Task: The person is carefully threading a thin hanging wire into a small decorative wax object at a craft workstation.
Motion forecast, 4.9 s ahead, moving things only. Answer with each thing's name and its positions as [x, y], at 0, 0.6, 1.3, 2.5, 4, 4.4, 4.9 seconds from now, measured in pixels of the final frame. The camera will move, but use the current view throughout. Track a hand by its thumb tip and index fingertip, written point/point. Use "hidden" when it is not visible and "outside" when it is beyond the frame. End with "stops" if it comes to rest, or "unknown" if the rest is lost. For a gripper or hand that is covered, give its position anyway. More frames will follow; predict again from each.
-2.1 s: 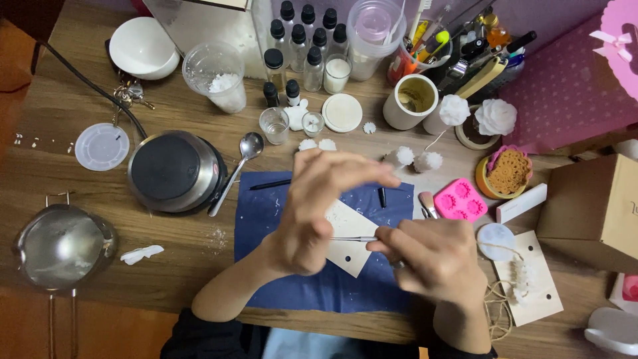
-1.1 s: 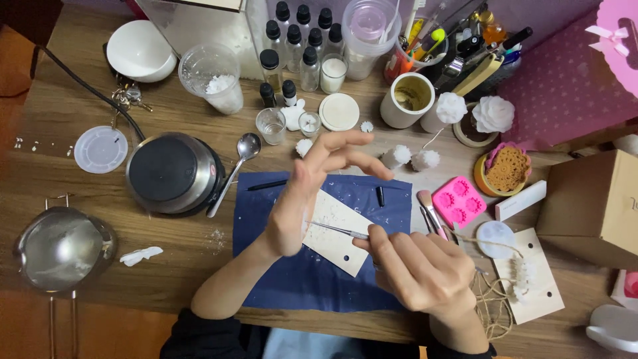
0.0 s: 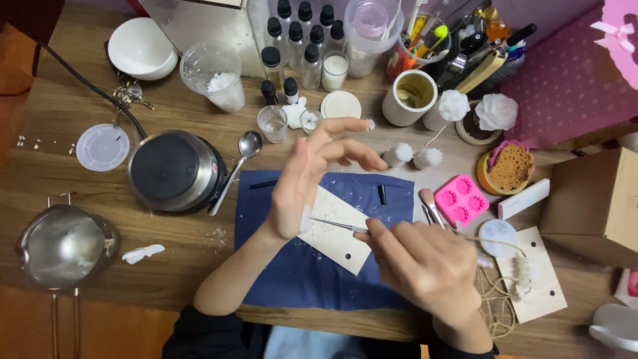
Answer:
small white wax flower: [305, 218] [303, 217] [300, 215] [300, 226] [359, 226] [343, 231] [343, 211]
thin metal needle tool: [349, 227] [346, 228] [343, 230] [345, 230] [400, 228] [382, 232] [385, 227]
left hand: [302, 139]/[373, 132] [331, 317]/[396, 223] [274, 135]/[354, 127] [245, 138]/[310, 102] [358, 262]/[387, 196] [383, 237]/[358, 229] [360, 217]/[357, 217]
right hand: [361, 231]/[376, 231] [376, 250]/[395, 259] [355, 240]/[365, 220] [360, 232]/[368, 222] [404, 233]/[403, 226] [392, 237]/[398, 226] [399, 236]/[405, 226]

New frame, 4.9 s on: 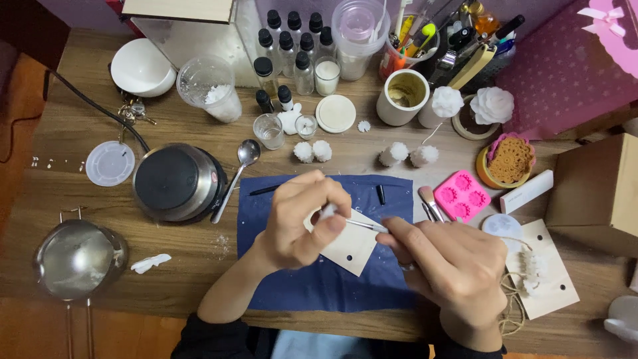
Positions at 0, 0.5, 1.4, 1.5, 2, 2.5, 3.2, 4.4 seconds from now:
small white wax flower: [327, 212] [329, 213] [350, 220] [348, 219] [355, 222] [359, 225] [357, 222] [343, 221]
thin metal needle tool: [371, 226] [372, 223] [386, 216] [384, 215] [391, 212] [389, 214] [388, 215] hidden
left hand: [340, 218]/[343, 218] [332, 194]/[342, 211] [371, 236]/[365, 205] [368, 234]/[363, 203] [375, 238]/[370, 208] [380, 237]/[370, 212] [365, 233]/[361, 215] [388, 223]/[368, 209]
right hand: [384, 235]/[391, 225] [405, 234]/[396, 215] [415, 210]/[392, 218] [421, 213]/[389, 216] [405, 199]/[408, 209] [413, 200]/[397, 208] [441, 199]/[400, 212] [391, 195]/[379, 203]

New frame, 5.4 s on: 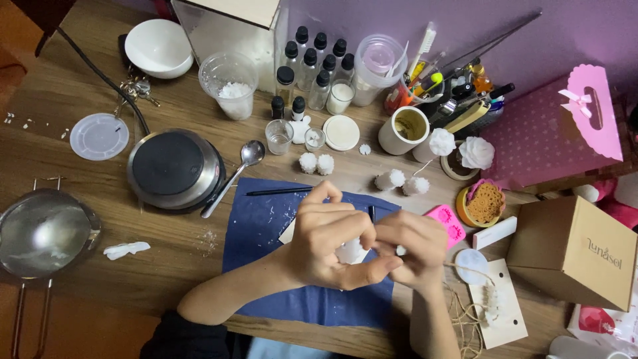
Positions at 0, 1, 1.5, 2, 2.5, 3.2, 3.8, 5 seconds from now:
small white wax flower: [350, 250] [347, 228] [324, 235] [346, 217] [343, 228] [338, 244] [340, 236] [349, 226]
left hand: [396, 253]/[364, 250] [391, 242]/[365, 226] [364, 214]/[332, 230] [378, 251]/[372, 202] [349, 211]/[336, 232] [374, 265]/[364, 235] [366, 216]/[345, 233] [391, 228]/[363, 225]
right hand: [372, 246]/[365, 235] [365, 217]/[361, 224] [346, 234]/[344, 244] [376, 228]/[366, 220] [356, 234]/[343, 236] [367, 247]/[361, 250] [371, 225]/[365, 240] [388, 214]/[377, 233]

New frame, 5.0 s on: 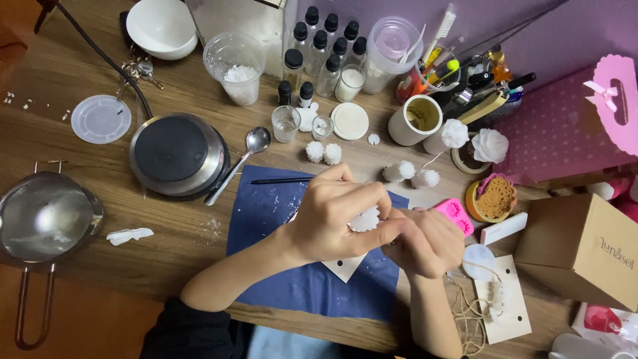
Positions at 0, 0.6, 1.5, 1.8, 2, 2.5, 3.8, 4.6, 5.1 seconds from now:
small white wax flower: [365, 218] [369, 210] [372, 205] [372, 208] [372, 210] [376, 220] [382, 216] [383, 210] [385, 218]
left hand: [410, 222]/[380, 218] [409, 217]/[388, 210] [404, 209]/[388, 200] [398, 211]/[387, 204] [395, 211]/[388, 205] [391, 221]/[397, 217] [405, 227]/[402, 211] [404, 225]/[405, 204] [407, 231]/[407, 208]
right hand: [403, 207]/[390, 226] [401, 206]/[385, 207] [398, 196]/[395, 213] [393, 209]/[382, 220] [389, 213]/[388, 235] [389, 219]/[390, 250] [401, 200]/[409, 217] [406, 211]/[408, 216] [407, 223]/[404, 224]

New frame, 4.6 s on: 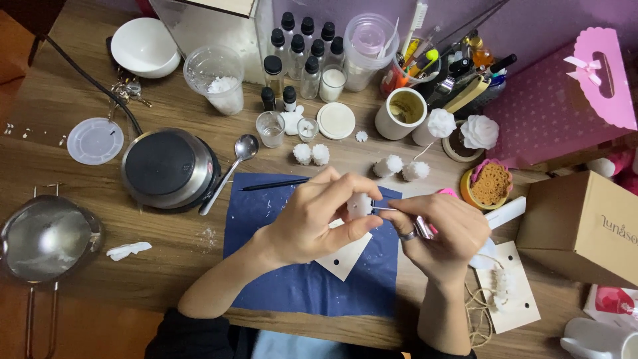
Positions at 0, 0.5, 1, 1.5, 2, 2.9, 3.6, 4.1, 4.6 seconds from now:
small white wax flower: [359, 206] [360, 214] [365, 220] [368, 222] [362, 214] [349, 183] [374, 184] [374, 194] [373, 205]
thin metal needle tool: [387, 209] [385, 213] [387, 219] [394, 218] [394, 215] [410, 203] [394, 206] [388, 201] [420, 219]
left hand: [380, 219]/[380, 199] [382, 225]/[381, 202] [386, 233]/[386, 211] [390, 237]/[388, 213] [390, 225]/[373, 208] [348, 193]/[376, 168] [373, 191]/[380, 167] [365, 191]/[390, 172] [381, 222]/[383, 182]
right hand: [383, 205]/[387, 210] [384, 217]/[385, 219] [391, 216]/[387, 225] [389, 215]/[400, 218] [391, 200]/[404, 217] [407, 201]/[420, 203] [399, 213]/[407, 204] [398, 207]/[392, 218] [394, 214]/[391, 215]

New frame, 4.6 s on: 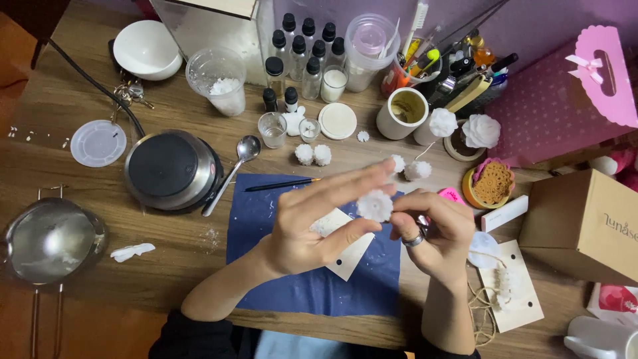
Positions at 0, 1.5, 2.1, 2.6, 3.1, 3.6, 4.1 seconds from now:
small white wax flower: [375, 206] [401, 266] [379, 217] [376, 211] [380, 210] [377, 202] [369, 184]
thin metal needle tool: [422, 220] hidden [401, 225] [411, 224] [409, 222] [395, 217] [466, 240]
left hand: [383, 224]/[384, 184] [399, 273]/[407, 253] [387, 226]/[391, 208] [364, 214]/[391, 211] [388, 228]/[388, 205] [386, 210]/[389, 187] [372, 176]/[371, 182]
right hand: [395, 215]/[392, 216] [406, 222]/[402, 237] [411, 224]/[409, 223] [421, 222]/[421, 223] [418, 217]/[421, 218] [407, 213]/[410, 218] [428, 237]/[450, 231]

